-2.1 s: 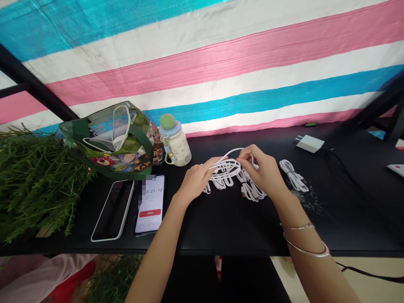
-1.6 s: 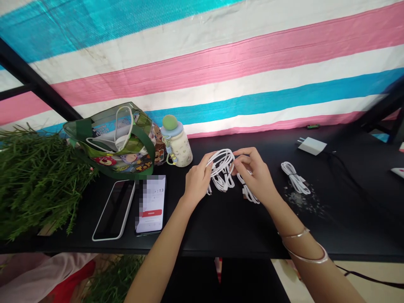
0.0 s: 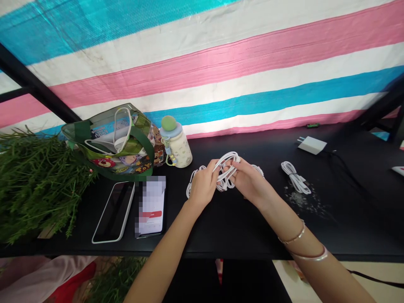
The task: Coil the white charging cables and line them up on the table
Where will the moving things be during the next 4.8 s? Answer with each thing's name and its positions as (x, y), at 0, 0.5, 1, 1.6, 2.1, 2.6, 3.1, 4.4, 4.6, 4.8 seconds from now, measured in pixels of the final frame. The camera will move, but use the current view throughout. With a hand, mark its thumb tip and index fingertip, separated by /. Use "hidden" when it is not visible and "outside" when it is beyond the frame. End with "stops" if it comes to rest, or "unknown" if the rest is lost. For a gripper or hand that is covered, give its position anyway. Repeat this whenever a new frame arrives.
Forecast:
white charging cable: (227, 164) (229, 166) (234, 174) (237, 180) (239, 180) (239, 181) (244, 179) (237, 182) stops
left hand: (216, 167)/(222, 163) (216, 169)/(224, 161) (231, 175)/(228, 176) (242, 180)/(238, 183) (247, 180)/(243, 185) (253, 184)/(242, 184) (250, 186)/(244, 189) (244, 176)/(230, 183) (239, 174)/(228, 183) (235, 170)/(227, 182)
right hand: (228, 162)/(230, 162) (237, 151)/(236, 167) (237, 153)/(242, 169) (234, 158)/(242, 173) (236, 159)/(240, 171) (234, 158)/(239, 170) (242, 152)/(251, 167) (231, 164)/(239, 166) (232, 165)/(238, 165) (234, 166)/(238, 163)

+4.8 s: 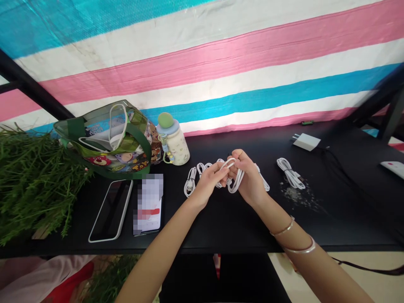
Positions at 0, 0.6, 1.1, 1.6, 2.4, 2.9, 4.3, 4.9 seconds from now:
white charging cable: (235, 176) (236, 173) (233, 175) (235, 175) (227, 167) (208, 158) (203, 157) (201, 157)
left hand: (232, 166)/(224, 178) (241, 180)/(236, 186) (240, 179)/(233, 183) (243, 183)/(241, 182) (229, 162)/(231, 163) (207, 152)/(207, 151) (202, 151)/(201, 146) (204, 150)/(206, 150)
right hand: (231, 162)/(235, 159) (232, 156)/(239, 159) (231, 153)/(233, 157) (232, 152)/(234, 158) (234, 150)/(232, 151) (213, 170)/(215, 171) (216, 167)/(211, 169) (212, 170)/(209, 173)

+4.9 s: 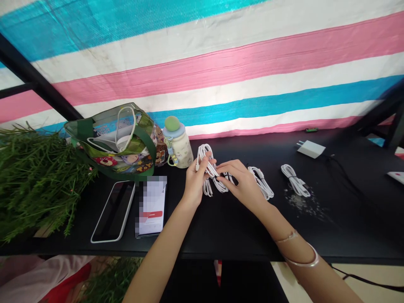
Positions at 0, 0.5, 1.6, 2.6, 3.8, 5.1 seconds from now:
white charging cable: (206, 161) (223, 166) (231, 171) (235, 172) (245, 175) (240, 172)
left hand: (210, 154)/(211, 154) (228, 167)/(232, 164) (238, 172)/(242, 174) (232, 169)/(243, 175) (235, 166)/(243, 173) (236, 170)/(236, 168)
right hand: (218, 174)/(214, 177) (233, 162)/(229, 156) (237, 162)/(232, 161) (237, 157)/(230, 161) (243, 162)/(234, 161) (236, 166)/(236, 161)

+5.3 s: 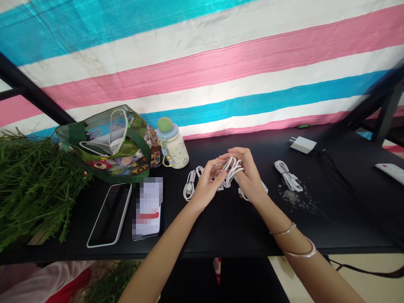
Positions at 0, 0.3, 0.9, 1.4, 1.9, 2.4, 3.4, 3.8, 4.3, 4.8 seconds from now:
white charging cable: (231, 171) (230, 172) (229, 176) (227, 176) (223, 175) (220, 180) (215, 178) (218, 178) (222, 174) (222, 175)
left hand: (231, 170)/(226, 164) (233, 171)/(232, 159) (245, 187)/(238, 162) (239, 183)/(234, 166) (233, 175)/(236, 176) (224, 171)/(229, 183) (223, 181)/(218, 186) (228, 178)/(233, 182) (224, 168)/(233, 172) (223, 165)/(230, 172)
right hand: (227, 163)/(228, 154) (226, 162)/(220, 160) (226, 167)/(219, 170) (224, 167)/(216, 166) (223, 168)/(213, 165) (217, 173)/(210, 169) (215, 161)/(209, 167) (217, 159)/(213, 167) (225, 155)/(220, 160) (226, 153)/(223, 160)

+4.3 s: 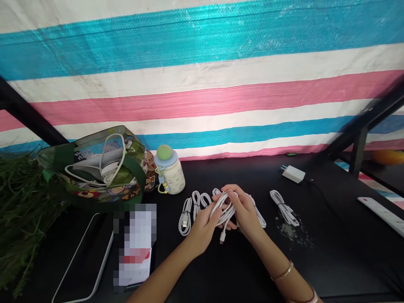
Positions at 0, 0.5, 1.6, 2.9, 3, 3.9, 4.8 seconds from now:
left hand: (226, 205)/(234, 205) (227, 203)/(231, 206) (227, 205)/(228, 217) (216, 202)/(225, 202) (216, 201)/(224, 202) (213, 201)/(222, 200) (210, 199)/(218, 200)
right hand: (227, 189)/(221, 192) (229, 188)/(224, 193) (230, 188)/(232, 201) (238, 193)/(230, 202) (239, 193)/(228, 200) (237, 191)/(223, 203) (230, 186)/(229, 187)

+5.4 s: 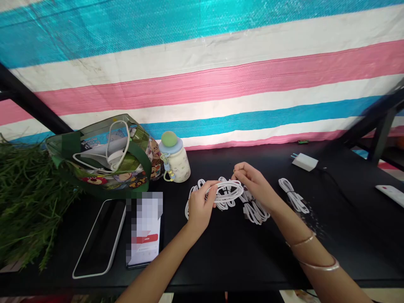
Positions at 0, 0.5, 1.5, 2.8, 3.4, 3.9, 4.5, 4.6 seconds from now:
white charging cable: (227, 191) (227, 190) (216, 185) (221, 184) (218, 183) (216, 183) (219, 182) (220, 182)
left hand: (215, 186)/(224, 185) (217, 184)/(225, 186) (207, 180)/(213, 177) (214, 184)/(222, 177) (210, 180)/(216, 177) (211, 179)/(214, 175) (217, 185)/(217, 174) (220, 188)/(216, 174)
right hand: (229, 172)/(234, 174) (227, 184)/(219, 182) (219, 194)/(214, 184) (226, 184)/(223, 173) (223, 191)/(218, 173) (221, 190)/(233, 186) (224, 187)/(231, 187) (223, 188)/(230, 187)

